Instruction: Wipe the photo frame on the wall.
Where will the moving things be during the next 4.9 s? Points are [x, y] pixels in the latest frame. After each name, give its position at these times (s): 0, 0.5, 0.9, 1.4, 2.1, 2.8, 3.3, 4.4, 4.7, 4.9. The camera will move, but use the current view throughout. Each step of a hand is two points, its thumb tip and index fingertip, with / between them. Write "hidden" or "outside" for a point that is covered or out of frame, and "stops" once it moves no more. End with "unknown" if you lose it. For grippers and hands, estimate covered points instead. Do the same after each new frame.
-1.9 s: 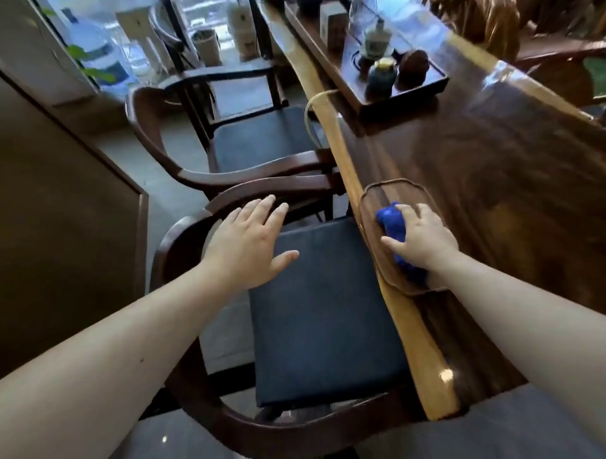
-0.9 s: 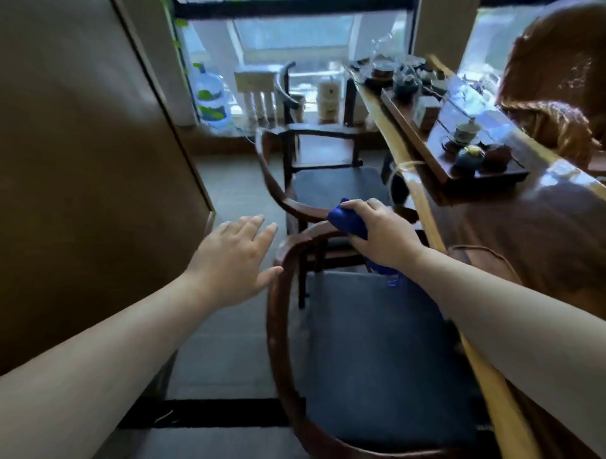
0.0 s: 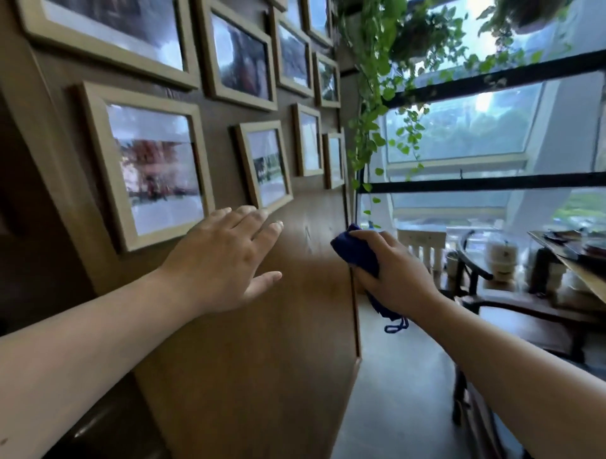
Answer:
blue rag: [364, 265] [304, 176] [278, 157] [265, 148] [282, 150] [270, 191] [293, 178] [255, 56] [257, 60] [232, 65]
left hand: [281, 272]/[271, 224] [263, 171]/[252, 140] [256, 156]/[250, 122] [256, 157]/[252, 119] [258, 158]/[249, 121] [255, 160]/[250, 120] [254, 161]/[252, 120] [234, 83]/[217, 26] [234, 83]/[217, 25] [239, 82]/[215, 26]
right hand: [352, 265]/[351, 230] [296, 177]/[297, 156] [268, 159]/[271, 139] [262, 159]/[259, 139] [279, 163]/[275, 144] [276, 202]/[264, 188] [298, 192]/[288, 176] [249, 57]/[249, 35] [249, 59]/[249, 37] [227, 66]/[220, 38]

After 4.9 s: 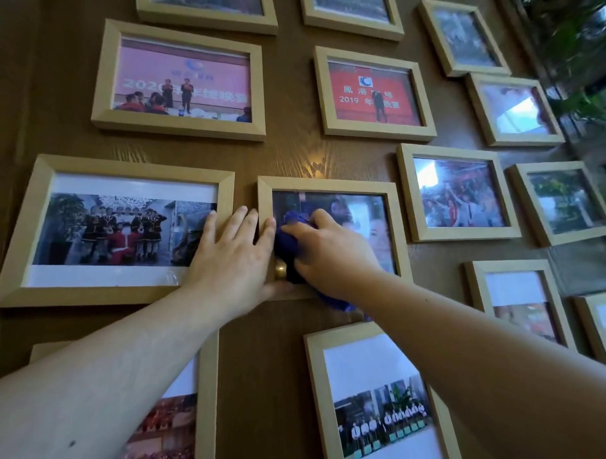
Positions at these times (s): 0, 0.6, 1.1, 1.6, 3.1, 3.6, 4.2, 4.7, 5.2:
blue rag: [295, 252] [325, 275] [389, 268] [437, 238] [482, 192] [489, 195] [456, 214] [487, 223] [488, 222]
left hand: [300, 277]/[273, 210] [300, 286]/[272, 210] [298, 284]/[273, 210] [378, 280]/[360, 221] [451, 230]/[418, 176] [453, 230]/[419, 176] [457, 227]/[420, 178] [451, 231]/[419, 178] [452, 231]/[423, 184]
right hand: [291, 254]/[283, 220] [321, 277]/[305, 249] [398, 282]/[381, 254] [440, 254]/[425, 223] [479, 190]/[477, 170] [487, 202]/[478, 180] [461, 227]/[443, 205] [479, 225]/[465, 204] [481, 227]/[467, 203]

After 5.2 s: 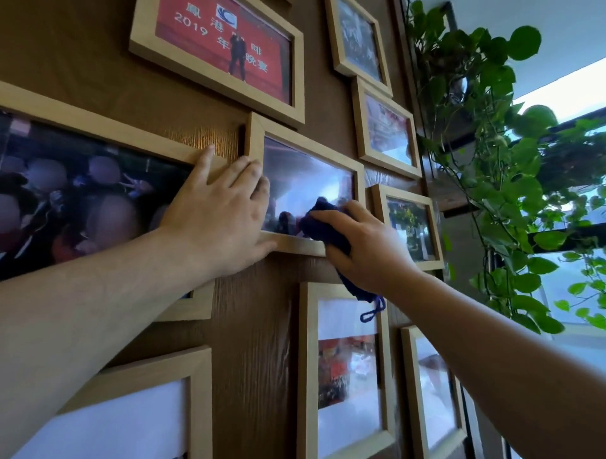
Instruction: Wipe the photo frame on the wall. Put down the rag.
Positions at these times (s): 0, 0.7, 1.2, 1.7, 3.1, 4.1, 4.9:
blue rag: [331, 237] [346, 338] [355, 351] [369, 368] [344, 442] outside hidden
left hand: [286, 240]/[266, 171] [323, 351]/[323, 275] [324, 352]/[323, 275] [323, 354]/[320, 276] [322, 354]/[321, 277] outside unknown
right hand: [323, 241]/[315, 208] [339, 347]/[336, 310] [346, 349]/[344, 313] [363, 363]/[363, 329] outside/[328, 422] outside/[452, 440] unknown

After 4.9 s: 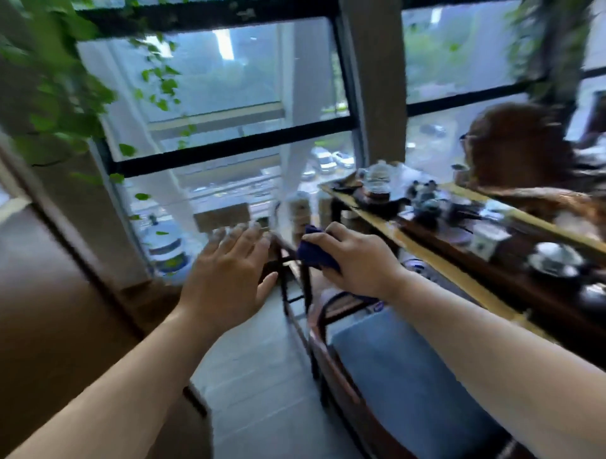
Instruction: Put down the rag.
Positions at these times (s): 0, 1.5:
blue rag: [320, 256] outside
left hand: [273, 277]/[261, 240] outside
right hand: [325, 269]/[310, 240] outside

